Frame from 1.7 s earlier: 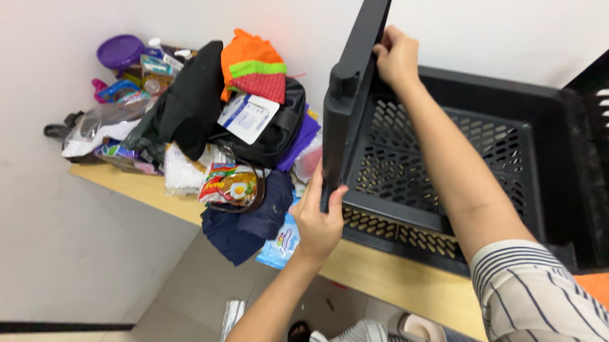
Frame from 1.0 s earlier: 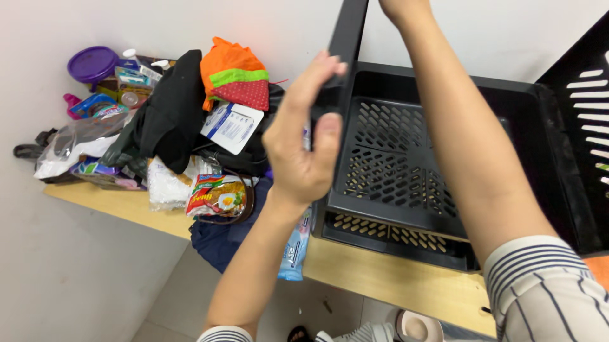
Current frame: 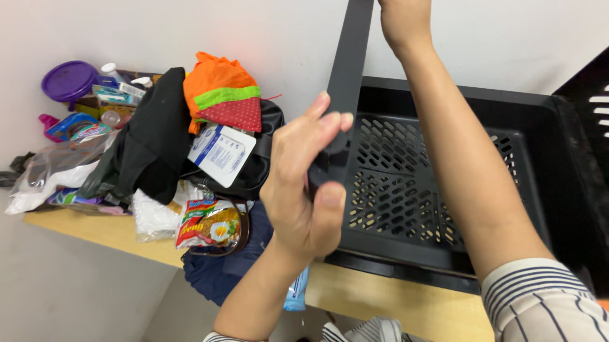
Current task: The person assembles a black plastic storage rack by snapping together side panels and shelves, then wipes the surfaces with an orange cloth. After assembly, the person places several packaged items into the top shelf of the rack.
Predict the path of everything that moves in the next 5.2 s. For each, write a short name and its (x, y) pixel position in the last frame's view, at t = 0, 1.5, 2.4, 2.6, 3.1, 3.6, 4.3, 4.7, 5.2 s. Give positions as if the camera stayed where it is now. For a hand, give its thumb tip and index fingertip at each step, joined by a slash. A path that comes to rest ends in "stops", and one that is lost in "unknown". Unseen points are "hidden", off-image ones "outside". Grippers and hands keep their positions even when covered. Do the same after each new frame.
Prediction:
black plastic rack side panel: (343, 109) (347, 108) (335, 250) stops
left hand: (336, 178)/(325, 121) (338, 215)/(318, 183) (346, 240)/(301, 209) (323, 305)/(286, 283) outside outside outside outside outside
right hand: (385, 8)/(380, 3) (355, 63)/(361, 60) (370, 265)/(367, 242) outside/(333, 331) outside outside outside outside outside

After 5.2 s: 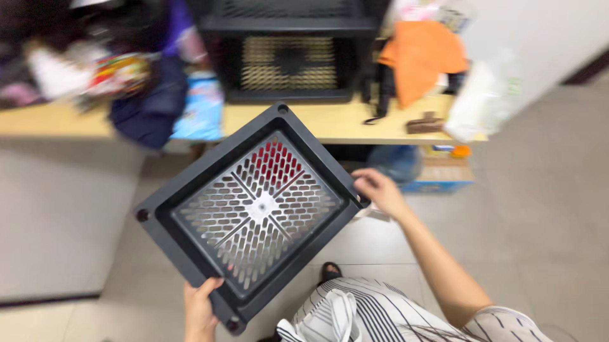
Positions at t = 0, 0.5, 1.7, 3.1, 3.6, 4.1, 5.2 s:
black perforated plastic shelf tray: (260, 209) (430, 104) (306, 269) (304, 162) (270, 119) (271, 116) (254, 137)
orange cloth: (422, 54) (422, 54) (363, 120) (326, 133) (282, 175) (317, 145) (341, 89)
left hand: (220, 281)/(212, 261) (269, 241)/(264, 218) (261, 241)/(245, 213) (261, 205)/(240, 173) (244, 192)/(217, 160) (244, 184)/(214, 149) (238, 214)/(196, 168)
right hand: (355, 183)/(355, 175) (406, 66)/(443, 30) (364, 105)/(375, 86) (316, 123)/(323, 100) (273, 217)/(251, 198) (286, 183)/(274, 176) (322, 89)/(324, 59)

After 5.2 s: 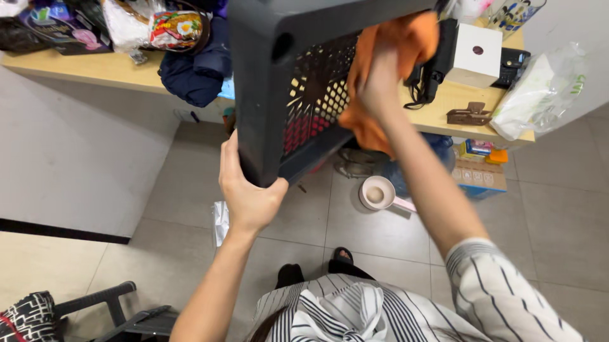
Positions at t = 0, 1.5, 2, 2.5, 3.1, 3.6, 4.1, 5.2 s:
black perforated plastic shelf tray: (314, 87) (268, 127) (280, 121) (319, 141) (294, 114) (294, 119) (311, 112) (273, 57)
orange cloth: (385, 71) (362, 139) (363, 119) (291, 112) (274, 183) (371, 138) (374, 138) (330, 207)
left hand: (275, 176)/(243, 127) (250, 193)/(231, 175) (253, 196)/(233, 174) (279, 186)/(262, 168) (200, 178)/(229, 161) (222, 163)/(237, 158) (257, 185)/(251, 163) (226, 166)/(222, 127)
right hand: (366, 71)/(373, 39) (368, 132)/(365, 124) (369, 116)/(383, 99) (294, 106)/(298, 73) (266, 209)/(229, 194) (385, 160)/(368, 145) (375, 149)/(373, 130) (343, 216)/(342, 200)

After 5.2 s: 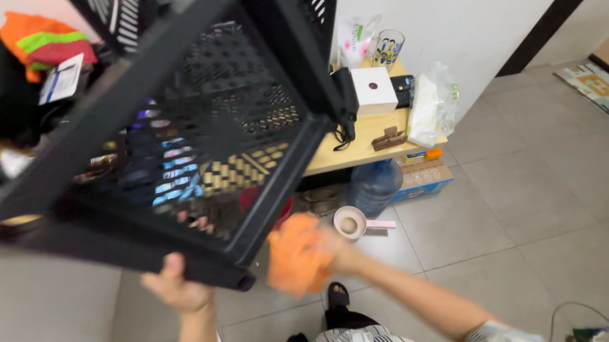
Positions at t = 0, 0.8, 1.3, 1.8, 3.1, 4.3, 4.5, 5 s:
black perforated plastic shelf tray: (190, 143) (236, 119) (221, 82) outside outside outside stops
orange cloth: (299, 253) (372, 104) stops
left hand: (175, 257)/(161, 221) (130, 206)/(160, 179) (92, 147)/(92, 116) outside outside outside outside outside
right hand: (312, 257)/(305, 242) (355, 105)/(355, 58) (353, 86)/(355, 37) unknown

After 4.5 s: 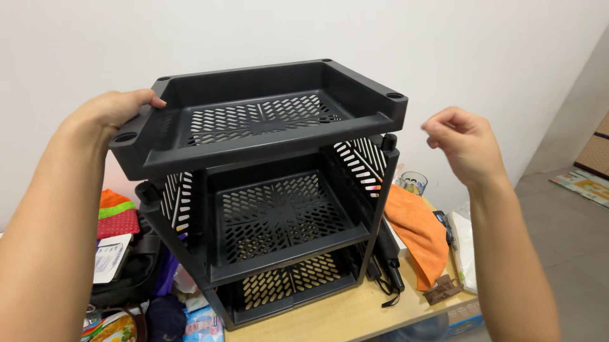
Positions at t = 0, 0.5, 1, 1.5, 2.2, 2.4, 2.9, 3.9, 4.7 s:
black plastic rack side panel: (177, 214) (177, 214) (177, 214) (177, 214) (177, 214) (182, 187) (173, 188) (176, 188) (188, 197)
black perforated plastic shelf tray: (261, 116) (262, 114) (269, 116) (273, 120) (280, 123) (288, 123) (294, 127) (295, 118) (287, 127)
left hand: (159, 102)/(157, 114) (160, 99)/(155, 113) (170, 103)/(170, 110) (166, 111)/(169, 120) (208, 122)/(206, 113) (220, 117)/(218, 106) (213, 118)/(213, 106) (186, 108)/(207, 104) (187, 71)/(189, 79)
right hand: (427, 125)/(426, 127) (438, 216)/(435, 214) (384, 186)/(378, 171) (190, 104)/(191, 100) (183, 108)/(193, 83) (198, 113)/(208, 96) (203, 113)/(209, 97) (198, 107)/(205, 97) (215, 85)/(221, 78)

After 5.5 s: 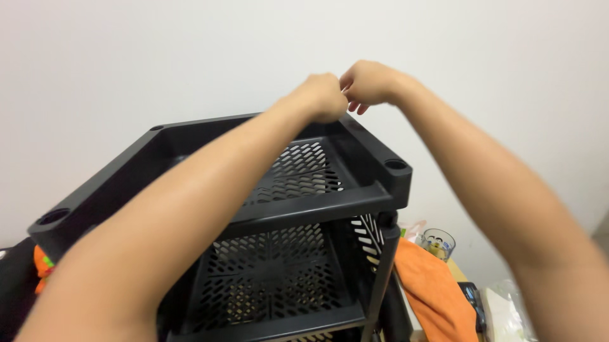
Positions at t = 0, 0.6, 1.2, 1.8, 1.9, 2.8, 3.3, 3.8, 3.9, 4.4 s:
black perforated plastic shelf tray: (252, 181) (226, 181) (225, 181) (226, 180) (226, 180) (269, 185) (257, 198) (254, 197) (250, 196) (207, 233)
left hand: (338, 101)/(332, 99) (345, 128)/(332, 127) (336, 135)/(330, 137) (338, 131)/(314, 92) (339, 127)/(317, 90) (394, 209)/(399, 148) (381, 252)/(398, 177) (380, 246)/(396, 182) (384, 248)/(397, 177) (142, 312)/(58, 273)
right hand: (348, 95)/(338, 94) (332, 127)/(323, 125) (333, 109)/(312, 124) (327, 99)/(317, 115) (329, 100)/(318, 110) (397, 229)/(410, 165) (381, 250)/(405, 172) (386, 239)/(413, 179) (382, 240)/(411, 177) (172, 285)/(140, 222)

